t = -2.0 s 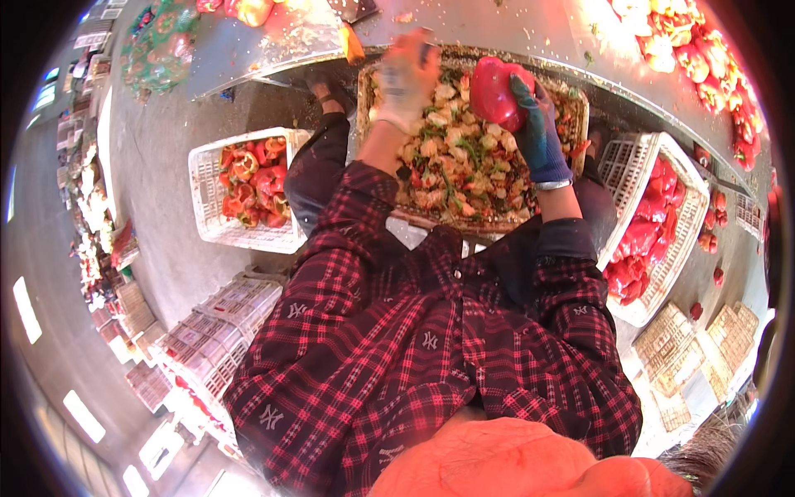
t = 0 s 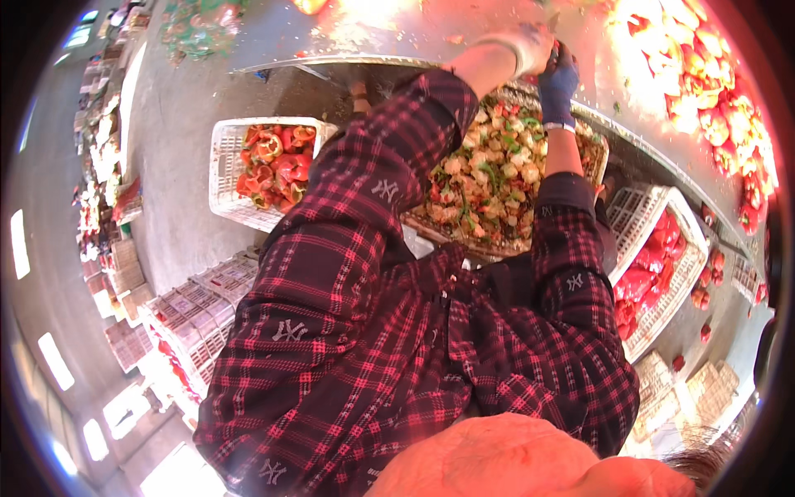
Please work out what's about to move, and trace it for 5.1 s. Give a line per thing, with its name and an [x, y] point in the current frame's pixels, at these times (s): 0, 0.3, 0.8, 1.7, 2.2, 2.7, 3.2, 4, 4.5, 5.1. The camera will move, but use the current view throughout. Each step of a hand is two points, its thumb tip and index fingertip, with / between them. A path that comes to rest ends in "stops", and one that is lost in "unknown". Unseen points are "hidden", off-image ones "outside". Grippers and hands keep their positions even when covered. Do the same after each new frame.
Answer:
cleaver with wooden handle: [553, 27] [547, 25] outside outside outside [360, 3] [308, 16] outside hidden hidden
left hand: [532, 59]/[536, 35] [518, 70]/[518, 46] outside outside [392, 6]/outside [355, 19]/[354, 10] [309, 30]/[306, 19] outside outside outside
right hand: [551, 45]/[555, 42] [550, 45]/[556, 39] [555, 38]/[558, 28] [557, 42]/[560, 30] [559, 39]/[564, 33] [559, 38]/[563, 34] [563, 40]/[566, 36] [563, 38]/[566, 34] [559, 37]/[562, 34] [567, 41]/[570, 36]

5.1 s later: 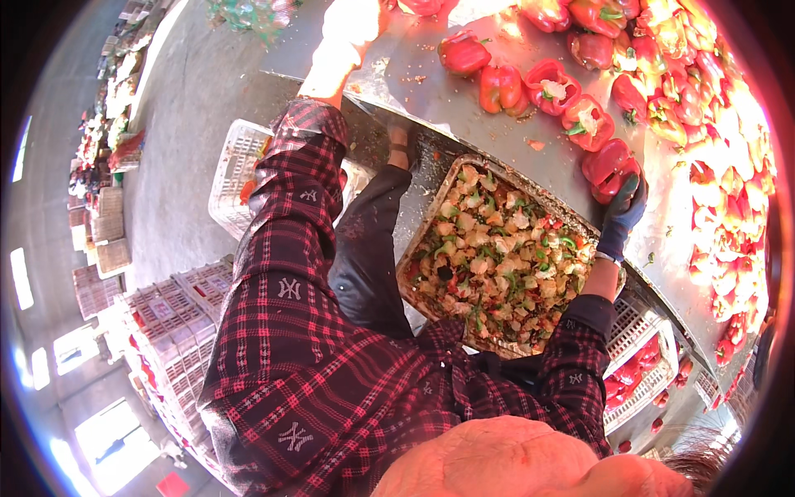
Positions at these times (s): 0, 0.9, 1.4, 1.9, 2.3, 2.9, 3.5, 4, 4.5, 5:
cleaver with wooden handle: hidden hidden hidden hidden [443, 14] hidden hidden hidden [379, 48] [400, 37]
blemished red bell pepper: hidden hidden [463, 6] [471, 21] [480, 23] [487, 21] stops
left hand: [388, 6]/outside [433, 13]/outside outside [452, 32]/[455, 15] [429, 29]/[432, 10] [361, 15]/outside [367, 28]/[372, 1] [376, 28]/[381, 5] [372, 31]/[374, 17] [384, 47]/[383, 28]

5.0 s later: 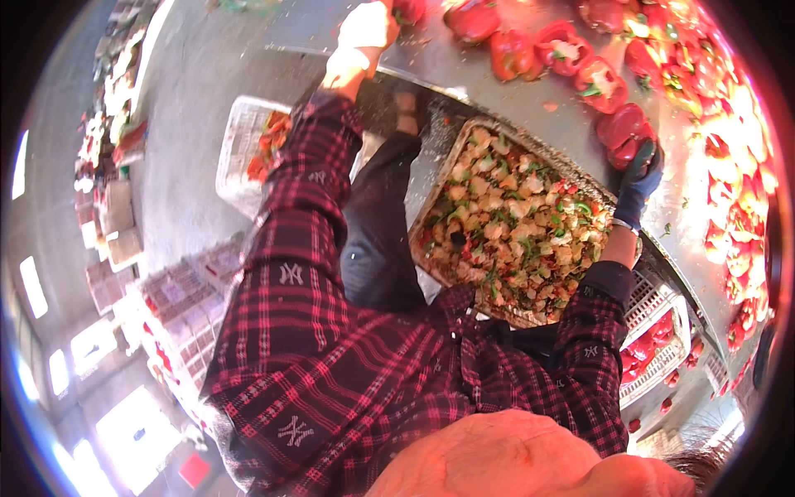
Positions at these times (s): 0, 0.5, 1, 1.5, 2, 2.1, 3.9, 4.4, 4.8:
cleaver with wooden handle: [398, 2] outside outside outside outside outside hidden outside outside
red bell pepper: [626, 134] [627, 137] [627, 143] [628, 143] [629, 144] [628, 143] [633, 150] [633, 151] [642, 168]
red bell pepper with green stem: [407, 10] outside [440, 8] stops
left hand: [382, 13]/outside [421, 16]/outside outside outside outside outside outside outside outside
right hand: [648, 140]/[650, 132] [651, 143]/[652, 132] [651, 149]/[650, 137] [651, 147]/[653, 136] [651, 150]/[653, 138] [652, 151]/[653, 139] [656, 157]/[655, 151] [654, 164]/[659, 153] [659, 176]/[668, 168]

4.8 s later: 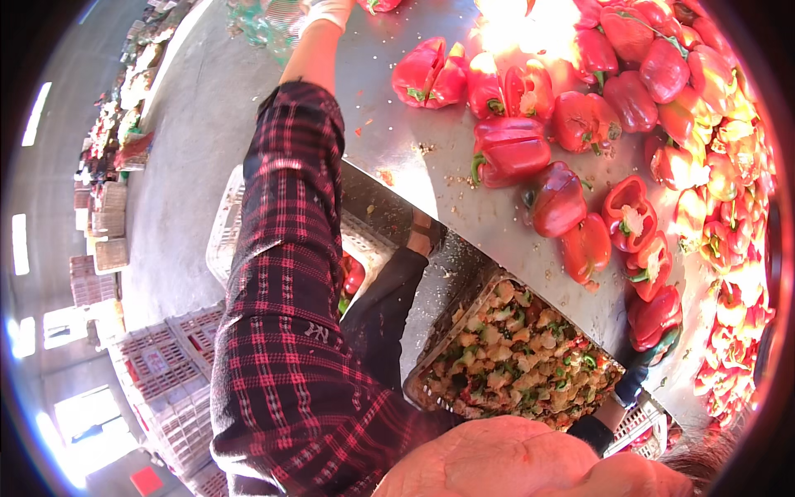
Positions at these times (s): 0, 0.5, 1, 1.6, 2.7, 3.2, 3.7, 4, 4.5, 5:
cleaver with wooden handle: [389, 33] [391, 14] [374, 23] hidden [513, 17] outside outside outside outside [434, 62]
long red bell pepper: [380, 5] [409, 23] [400, 27] [436, 42] [436, 42] [436, 42] [436, 42] [436, 42] hidden hidden
red bell pepper: hidden hidden hidden hidden hidden hidden outside [478, 1] [457, 40] hidden
left hand: outside [364, 28]/[370, 15] [369, 40]/[375, 24] outside [496, 46]/[493, 17] outside outside [453, 5]/[449, 1] [407, 19]/[419, 21] [429, 142]/[440, 126]

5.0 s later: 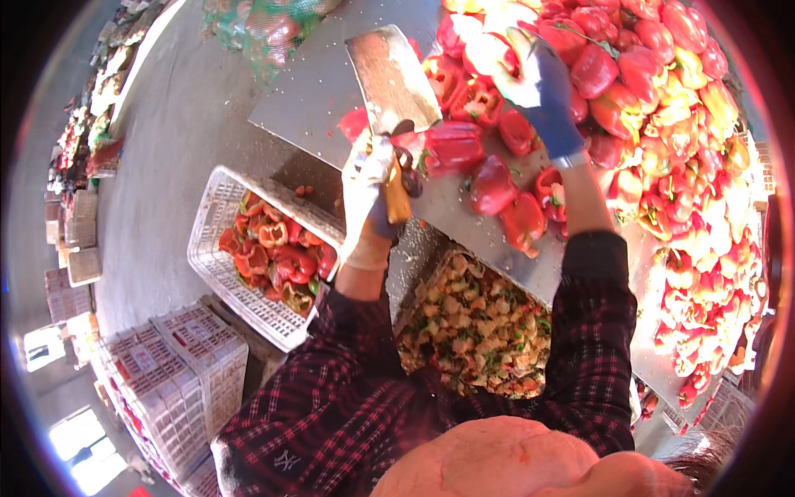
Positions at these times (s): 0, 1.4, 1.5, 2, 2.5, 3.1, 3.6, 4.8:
cleaver with wooden handle: [391, 84] [602, 331] [608, 347] [622, 402] [629, 397] [641, 347] [533, 335] [553, 340]
red bell pepper: [494, 55] [629, 319] [625, 317] [612, 307] [608, 295] [617, 294] [615, 307] [504, 329]
left hand: [387, 144]/[395, 131] [524, 324]/[539, 291] [533, 339]/[548, 308] [562, 382]/[584, 364] [571, 378]/[584, 363] [602, 339]/[600, 320] [471, 335]/[481, 312] [514, 364]/[526, 342]
right hand: [497, 60]/[510, 29] [618, 346]/[659, 341] [612, 343]/[654, 336] [629, 343]/[637, 329] [626, 330]/[635, 323] [620, 327]/[634, 317] [617, 325]/[638, 321] [519, 357]/[525, 348]

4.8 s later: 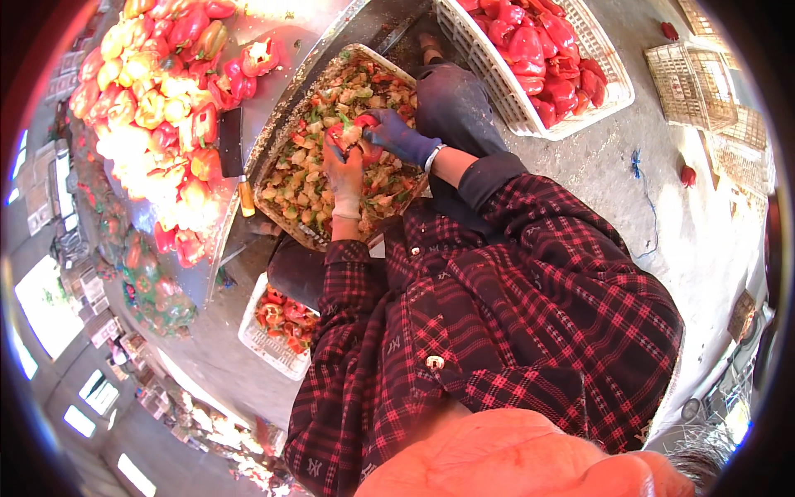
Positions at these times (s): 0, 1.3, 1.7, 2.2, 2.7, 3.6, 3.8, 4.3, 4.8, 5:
red bell pepper: [356, 137] [347, 141] [361, 142] [357, 147] [370, 159] [360, 158] [359, 161] [316, 166] [343, 136] [331, 143]
left hand: [349, 146]/[330, 131] [383, 150]/[365, 133] [326, 150]/[316, 148] [378, 147]/[372, 137] [366, 169]/[369, 153] [335, 147]/[323, 145] [344, 164]/[334, 156] [308, 168]/[295, 162] [347, 153]/[323, 151] [334, 154]/[327, 152]
right hand: [358, 133]/[353, 124] [365, 128]/[351, 137] [368, 116]/[353, 120] [365, 127]/[356, 133] [360, 135]/[355, 139] [363, 128]/[362, 128] [358, 139]/[350, 129] [347, 121]/[339, 124] [348, 142]/[348, 141] [348, 151]/[343, 143]

